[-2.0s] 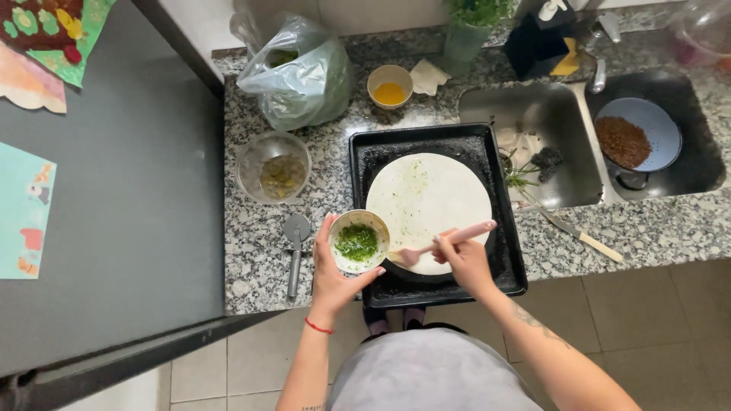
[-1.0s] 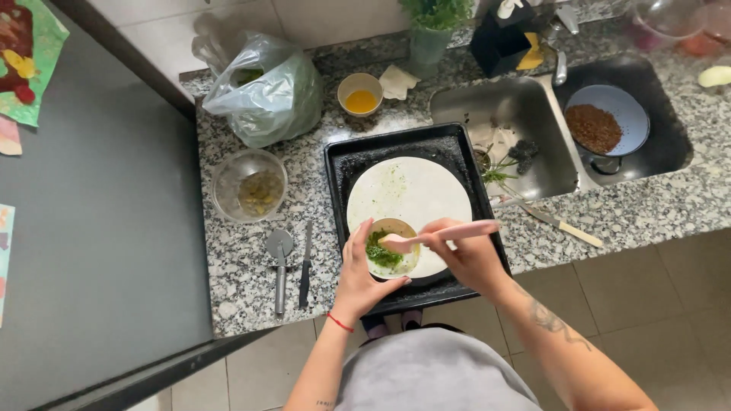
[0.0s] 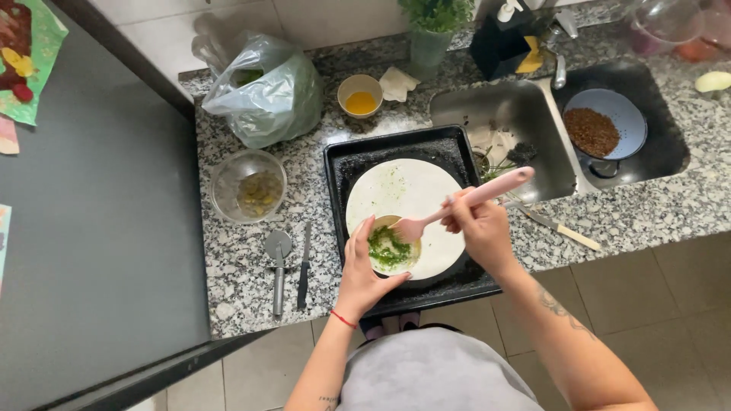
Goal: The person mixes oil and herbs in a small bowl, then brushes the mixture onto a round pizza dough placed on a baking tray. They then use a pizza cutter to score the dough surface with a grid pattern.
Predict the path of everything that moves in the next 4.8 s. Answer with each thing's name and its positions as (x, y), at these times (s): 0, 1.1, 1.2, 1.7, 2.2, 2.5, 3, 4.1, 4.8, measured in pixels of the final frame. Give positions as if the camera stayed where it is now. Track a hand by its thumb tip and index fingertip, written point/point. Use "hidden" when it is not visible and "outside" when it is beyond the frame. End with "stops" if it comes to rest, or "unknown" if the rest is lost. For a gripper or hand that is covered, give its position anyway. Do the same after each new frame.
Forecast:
small bowl of chopped herbs: (392, 245) (360, 249) (359, 249) (357, 251) (361, 252) (381, 251) (380, 251) (352, 254) (354, 249)
pink pastry brush: (457, 207) (496, 196) (475, 211) (463, 203) (450, 222) (407, 242) (394, 236) (467, 177) (437, 245)
left hand: (408, 275)/(371, 215) (382, 280)/(332, 225) (382, 279)/(332, 226) (378, 281)/(327, 227) (383, 283)/(335, 229) (400, 282)/(360, 224) (401, 281)/(361, 223) (376, 284)/(324, 234) (378, 278)/(327, 227)
right hand: (451, 198)/(444, 210) (494, 196)/(493, 201) (475, 215)/(469, 209) (458, 198)/(457, 204) (442, 224)/(438, 224) (400, 242)/(398, 245) (381, 237)/(388, 247) (465, 167)/(458, 179) (429, 246)/(433, 256)

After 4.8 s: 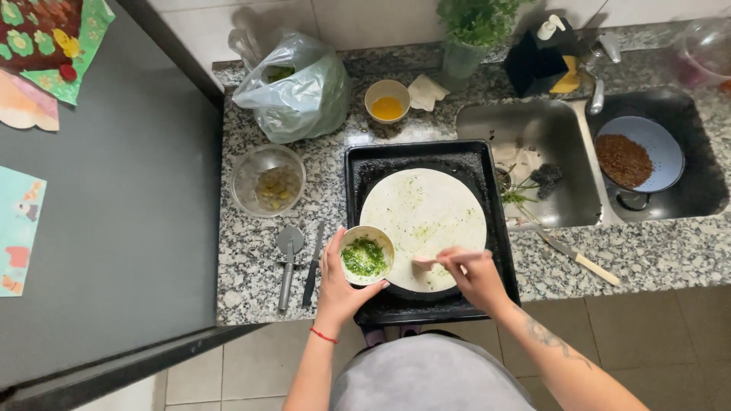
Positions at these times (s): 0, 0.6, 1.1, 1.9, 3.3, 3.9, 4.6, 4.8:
small bowl of chopped herbs: (365, 255) (359, 256) (358, 255) (375, 252) (392, 243) (372, 252) (365, 255) (361, 257)
pink pastry brush: (449, 259) (439, 251) (446, 244) (534, 217) (489, 205) (487, 198) (473, 189) (510, 244)
left hand: (386, 286)/(341, 229) (382, 287)/(333, 231) (381, 288)/(333, 231) (394, 284)/(355, 223) (409, 273)/(377, 214) (391, 282)/(351, 224) (385, 282)/(341, 229) (381, 283)/(337, 230)
right hand: (440, 260)/(444, 270) (436, 255)/(428, 248) (439, 245)/(438, 247) (531, 206)/(522, 211) (489, 193)/(478, 202) (482, 196)/(478, 192) (473, 193)/(468, 195) (504, 246)/(503, 250)

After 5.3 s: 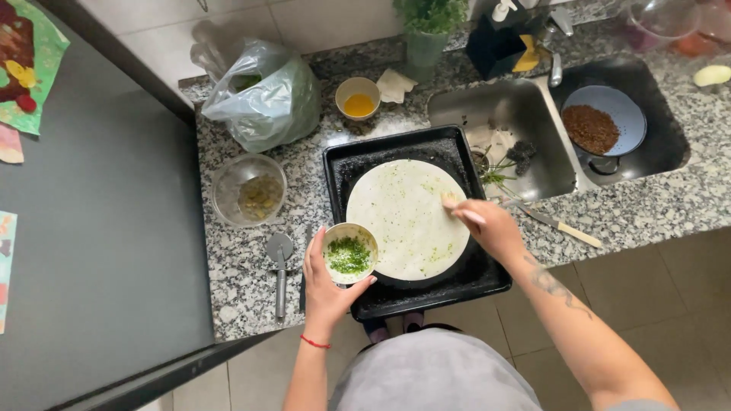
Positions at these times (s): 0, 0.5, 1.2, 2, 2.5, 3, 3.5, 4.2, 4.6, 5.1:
small bowl of chopped herbs: (348, 252) (339, 258) (332, 263) (316, 264) (310, 271) (310, 275) (418, 242) (707, 253) outside outside
pink pastry brush: (463, 211) (457, 250) (487, 175) (427, 217) (392, 255) (381, 205) (509, 248) outside outside outside
left hand: (374, 281)/(321, 229) (364, 285)/(308, 232) (359, 289)/(301, 240) (343, 287)/(279, 244) (337, 292)/(270, 255) (335, 297)/(269, 258) (439, 269)/(408, 209) outside outside outside
right hand: (455, 212)/(457, 212) (455, 244)/(453, 251) (479, 174)/(478, 177) (422, 218)/(423, 224) (380, 256)/(384, 259) (377, 208)/(372, 207) (514, 262)/(508, 246) outside outside outside

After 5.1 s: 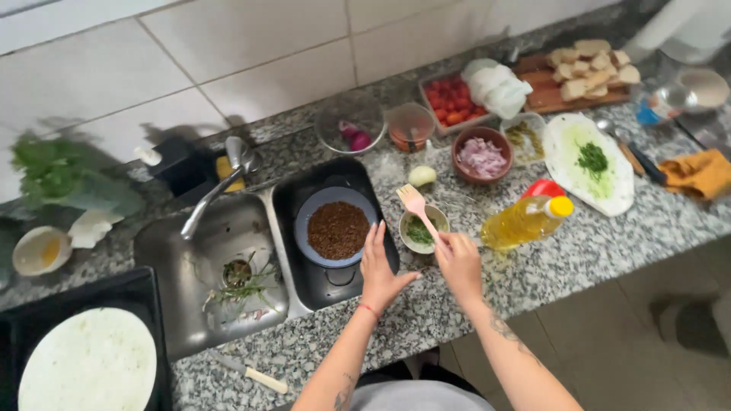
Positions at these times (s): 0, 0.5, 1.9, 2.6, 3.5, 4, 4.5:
pink pastry brush: (427, 223) (420, 216) (418, 208) stops
left hand: (419, 275)/(383, 220) (363, 352)/(333, 335) (398, 341)/(387, 359) outside outside outside outside
right hand: (439, 247)/(439, 237) (424, 240)/(429, 219) (521, 365)/(517, 343) (458, 386)/(433, 353) outside outside outside

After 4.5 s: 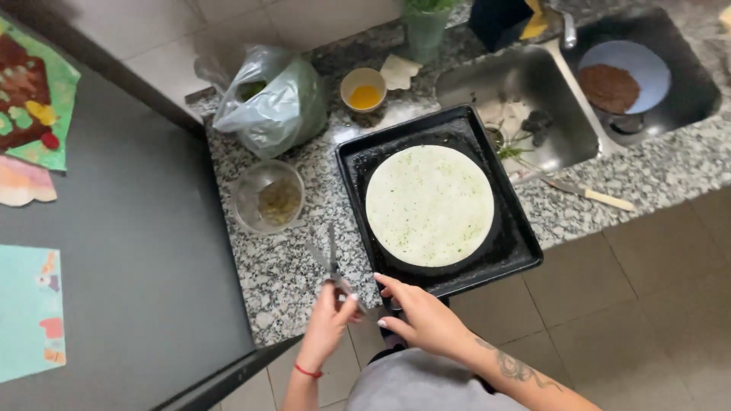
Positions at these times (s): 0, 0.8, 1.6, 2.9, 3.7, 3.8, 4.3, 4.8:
metal pizza cutter: (339, 283) (469, 283) (464, 275) (458, 263) (448, 243) (446, 241) (441, 228) (435, 214)
left hand: (354, 296)/(351, 292) (410, 305)/(379, 254) (406, 317)/(378, 260) (405, 317)/(376, 260) stops
right hand: (387, 321)/(378, 280) (480, 317)/(475, 295) (473, 306)/(467, 284) (466, 287)/(461, 272) (453, 264)/(449, 251) (452, 261)/(448, 248) (449, 247)/(443, 235) (443, 228)/(437, 219)

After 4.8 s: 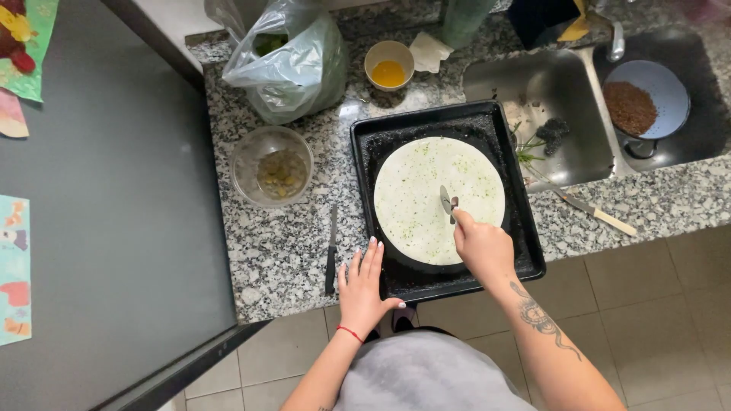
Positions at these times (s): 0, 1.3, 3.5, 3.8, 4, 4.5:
metal pizza cutter: (452, 210) (430, 139) (497, 224) (528, 227) (556, 258) (539, 303)
right hand: (461, 227)/(455, 217) (439, 150)/(435, 143) (512, 243)/(512, 228) (521, 258)/(516, 241) (524, 283)/(524, 281) (524, 319)/(521, 329)

